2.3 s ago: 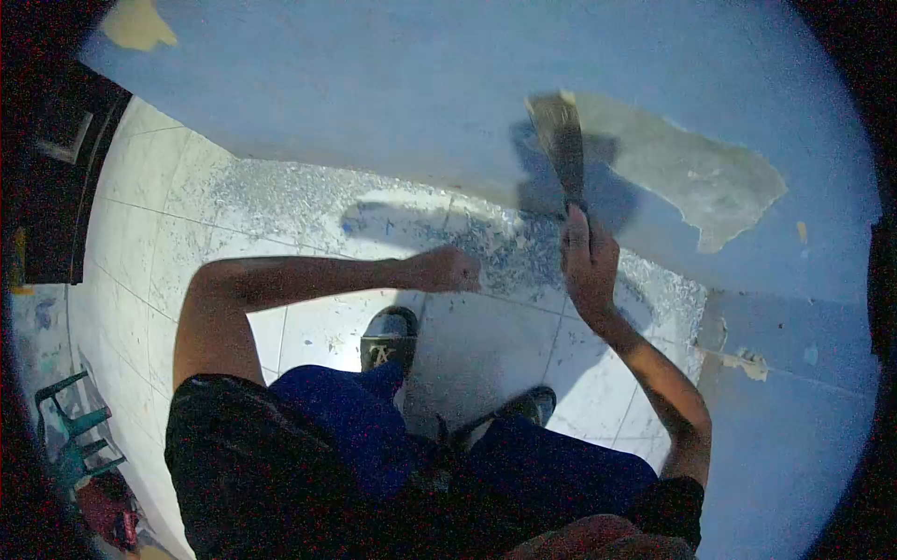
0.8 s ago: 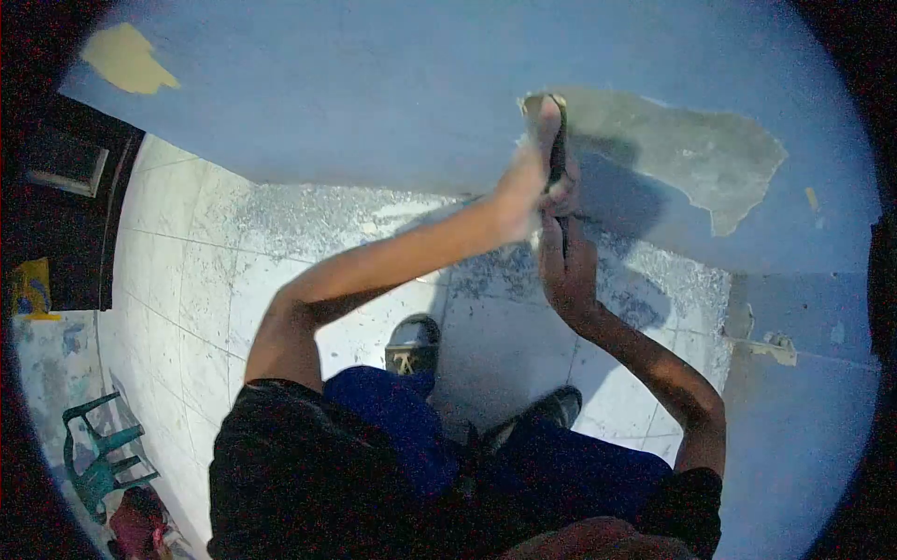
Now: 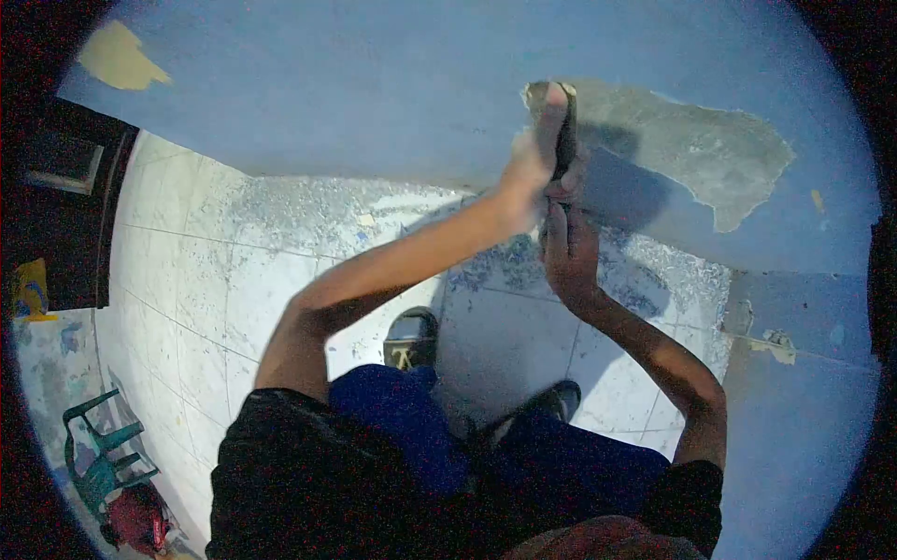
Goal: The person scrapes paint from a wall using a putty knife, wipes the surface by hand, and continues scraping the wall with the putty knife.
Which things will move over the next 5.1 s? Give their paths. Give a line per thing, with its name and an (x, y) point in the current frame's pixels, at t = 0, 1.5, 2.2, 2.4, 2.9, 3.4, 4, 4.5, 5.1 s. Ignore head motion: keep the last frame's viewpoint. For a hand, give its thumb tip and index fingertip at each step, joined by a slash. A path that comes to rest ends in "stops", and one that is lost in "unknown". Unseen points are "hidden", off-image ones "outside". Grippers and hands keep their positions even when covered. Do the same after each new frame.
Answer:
metal putty knife with dark handle: (563, 165) (560, 179) (533, 175) (527, 171) (542, 186) (533, 188) (527, 192) stops
left hand: (552, 96)/(573, 147) (543, 123)/(568, 166) (541, 109)/(557, 164) (543, 123)/(545, 172) (552, 147)/(552, 190) (547, 143)/(549, 189) (541, 155)/(547, 199) (545, 148)/(552, 182) (547, 143)/(551, 183)
right hand: (550, 216)/(545, 212) (546, 224)/(547, 223) (516, 207)/(507, 228) (501, 206)/(486, 212) (508, 224)/(501, 222) (512, 218)/(501, 232) (502, 232)/(488, 251) (499, 222)/(485, 242) (504, 224)/(488, 244)

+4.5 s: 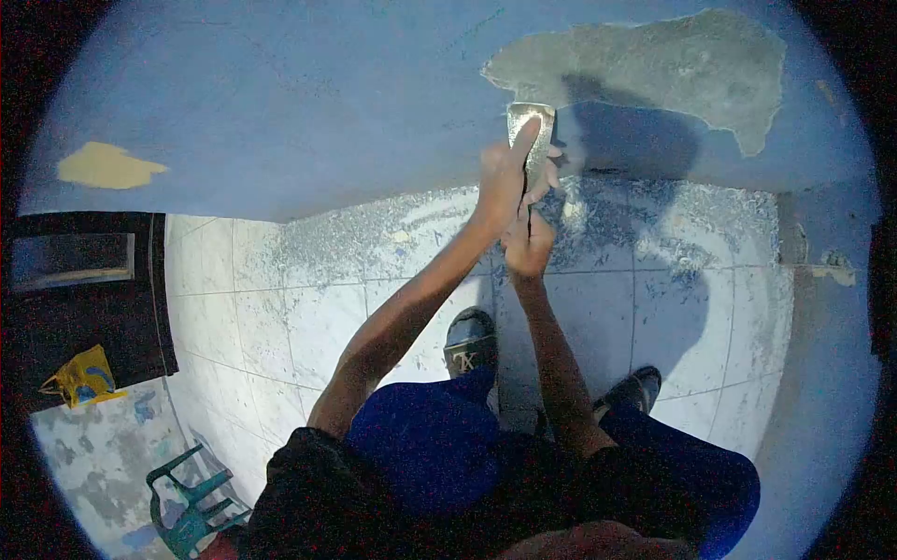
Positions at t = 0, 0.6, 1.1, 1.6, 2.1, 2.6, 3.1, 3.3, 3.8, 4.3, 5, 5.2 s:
right hand: (519, 208)/(511, 231) (520, 209)/(512, 233) (521, 199)/(508, 219) (523, 193)/(512, 209) (517, 207)/(513, 225) (520, 199)/(512, 220) (516, 203)/(513, 219) (516, 208)/(510, 229) (517, 209)/(506, 228) (511, 210)/(506, 223) (532, 196)/(515, 201) (530, 194)/(514, 197)

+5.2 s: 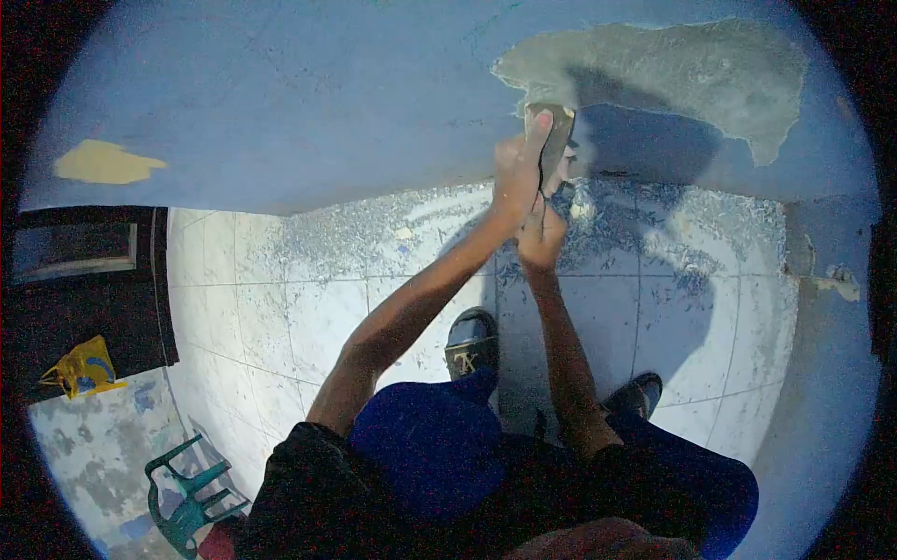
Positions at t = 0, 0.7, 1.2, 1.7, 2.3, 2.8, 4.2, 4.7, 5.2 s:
metal putty knife with dark handle: (545, 168) (541, 169) (541, 168) (545, 167) (541, 172) (543, 165) (548, 169) (558, 172) (698, 105)
left hand: (544, 112)/(568, 151) (535, 123)/(561, 164) (537, 119)/(560, 167) (542, 113)/(563, 156) (538, 110)/(558, 158) (541, 101)/(560, 151) (501, 109)/(535, 133) (489, 127)/(468, 100) (581, 111)/(559, 39)
right hand: (537, 196)/(521, 198) (530, 211)/(521, 223) (527, 213)/(521, 228) (533, 215)/(531, 229) (526, 207)/(522, 220) (532, 199)/(525, 216) (544, 197)/(530, 232) (558, 202)/(540, 224) (648, 132)/(633, 126)

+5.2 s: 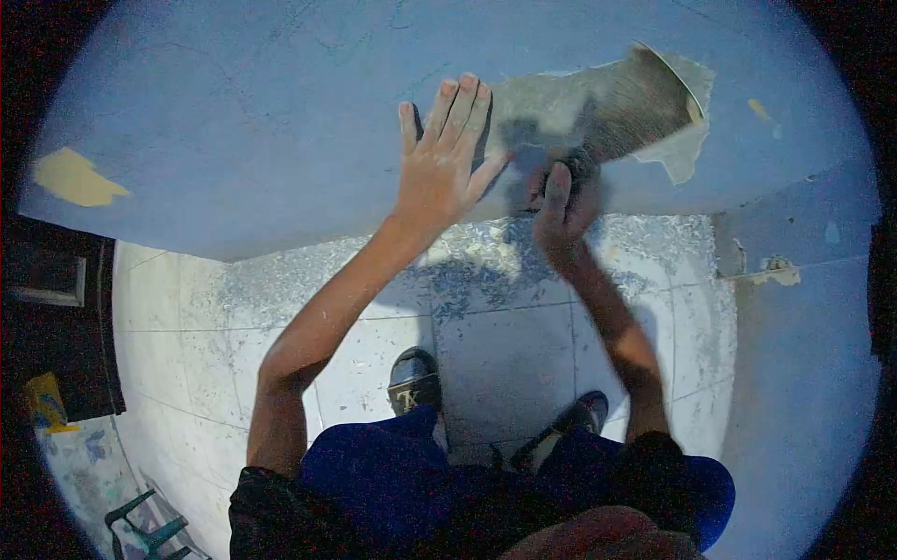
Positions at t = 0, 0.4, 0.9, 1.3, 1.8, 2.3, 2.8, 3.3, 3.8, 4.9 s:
metal putty knife with dark handle: (605, 137) (590, 181) (603, 199) (521, 273) (560, 233) (591, 225) (582, 231) (603, 252) (593, 260) (596, 256)
left hand: (503, 154)/(484, 92) (527, 147)/(545, 98) (607, 120)/(649, 49) (649, 323)/(624, 267) (540, 238)/(508, 190) (646, 383)/(604, 310) (602, 399)/(558, 311) (569, 404)/(538, 318) (593, 401)/(569, 327) (590, 363)/(559, 357)
right hand: (560, 167)/(548, 163) (621, 210)/(628, 187) (610, 228)/(613, 213) (539, 283)/(533, 258) (576, 252)/(576, 245) (604, 244)/(607, 234) (591, 250)/(601, 246) (619, 264)/(625, 255) stops

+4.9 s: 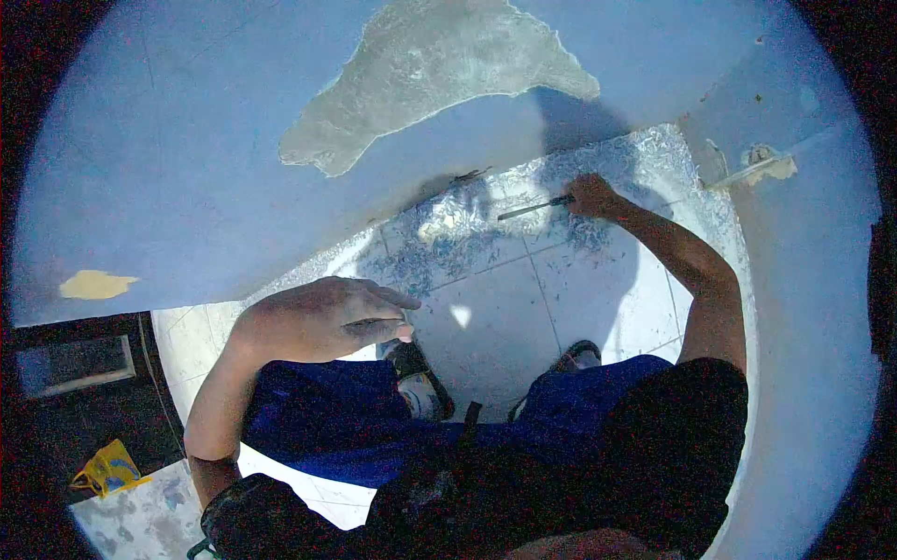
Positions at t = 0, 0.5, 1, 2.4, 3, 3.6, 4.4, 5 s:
metal putty knife with dark handle: (547, 204) (547, 204) (544, 203) (484, 212) (528, 209) (476, 284) (462, 287) (411, 257)
left hand: (404, 334)/(408, 330) (400, 359)/(380, 352) (388, 375)/(359, 353) (370, 357)/(370, 294) (365, 255)/(345, 200) (458, 310)/(463, 284) (464, 293)/(451, 293) (384, 270)/(386, 260)
right hand: (572, 207)/(575, 198) (572, 207)/(575, 197) (568, 207)/(570, 196) (505, 203)/(497, 192) (530, 215)/(538, 205) (499, 292)/(513, 282) (465, 297)/(475, 292) (428, 264)/(433, 250)

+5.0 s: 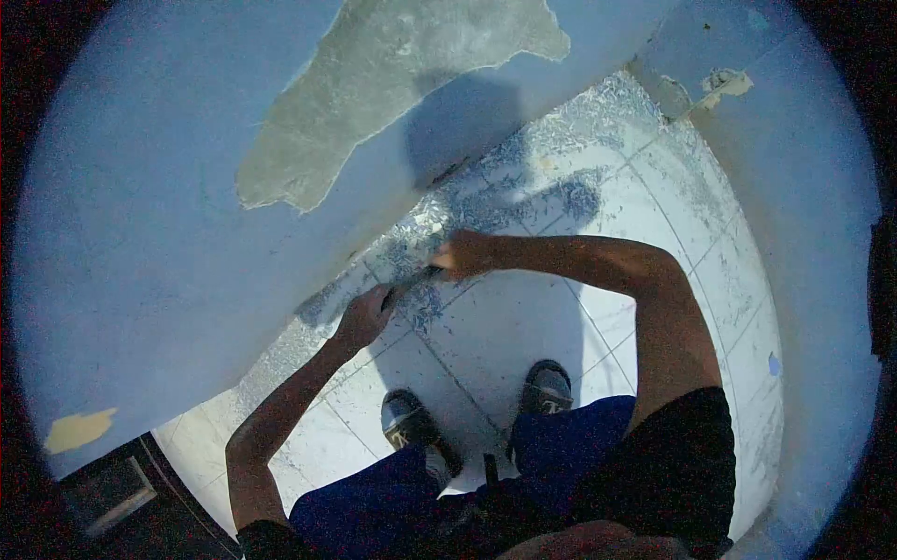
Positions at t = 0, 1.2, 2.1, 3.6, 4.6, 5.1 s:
metal putty knife with dark handle: (418, 277) (451, 216) (340, 221) (307, 264) (295, 264) (282, 274)
left hand: (393, 301)/(391, 290) (372, 337)/(373, 320) (386, 342)/(381, 335) (263, 231)/(310, 245) (265, 243)/(304, 249) (249, 228)/(298, 242)
right hand: (439, 278)/(437, 262) (454, 237)/(465, 255) (362, 256)/(386, 273) (319, 305)/(332, 307) (300, 305)/(305, 301) (299, 289)/(290, 318)

